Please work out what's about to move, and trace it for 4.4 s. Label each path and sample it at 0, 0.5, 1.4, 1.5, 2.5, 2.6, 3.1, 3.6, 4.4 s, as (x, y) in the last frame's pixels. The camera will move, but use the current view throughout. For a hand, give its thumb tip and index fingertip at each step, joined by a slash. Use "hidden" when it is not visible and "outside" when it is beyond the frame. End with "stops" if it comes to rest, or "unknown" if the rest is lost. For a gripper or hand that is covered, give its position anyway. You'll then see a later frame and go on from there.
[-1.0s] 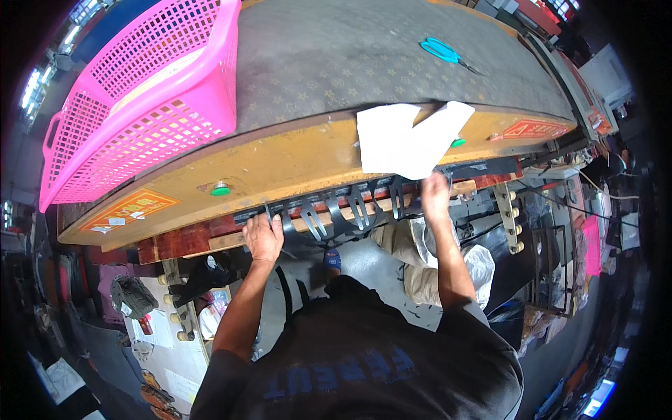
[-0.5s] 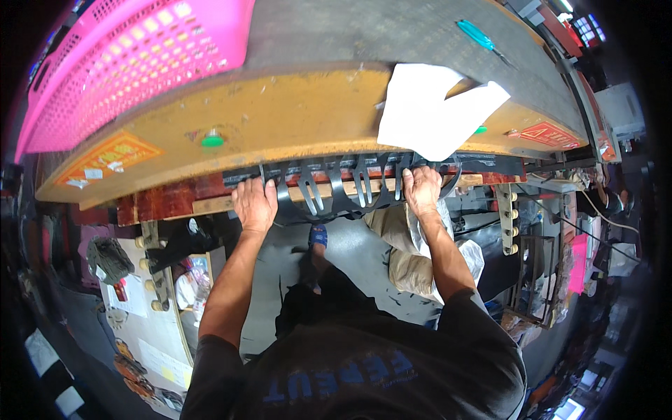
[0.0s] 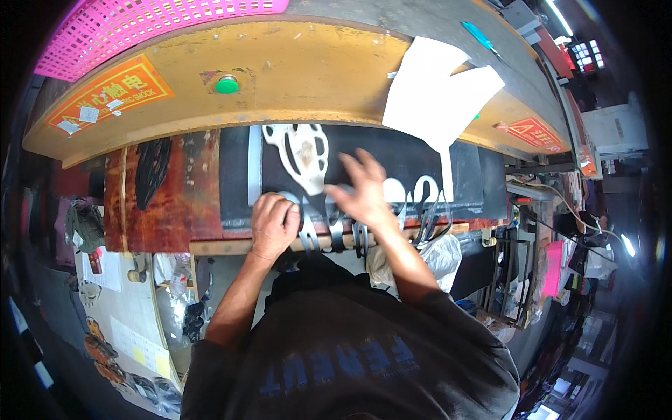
white cutting die: (301, 153) (335, 194) (356, 130) (356, 130) (356, 130) (356, 130) (340, 171) (393, 176) (387, 167)
red-brown sliding cutting board with wooden handle: (299, 199) (302, 228) (338, 191) (342, 176) (326, 164) (324, 169) (328, 214) stops
black sheet with cut-outs: (352, 173) (354, 211) (375, 166) (374, 154) (358, 134) (361, 138) (374, 195) stops
left hand: (292, 207)/(287, 205) (313, 270)/(305, 269) (297, 225)/(293, 224) (309, 213)/(305, 210) (316, 170)/(312, 162) (315, 186)/(312, 179) (323, 224)/(320, 225) (326, 237)/(323, 239) (326, 229)/(323, 232)
right hand: (334, 188)/(348, 157) (338, 200)/(324, 178) (402, 164)/(410, 154) (426, 153)/(432, 145) (373, 163)/(377, 166) (379, 182)/(381, 185) (331, 210)/(336, 175) (382, 208)/(392, 180) (375, 197)/(387, 173)

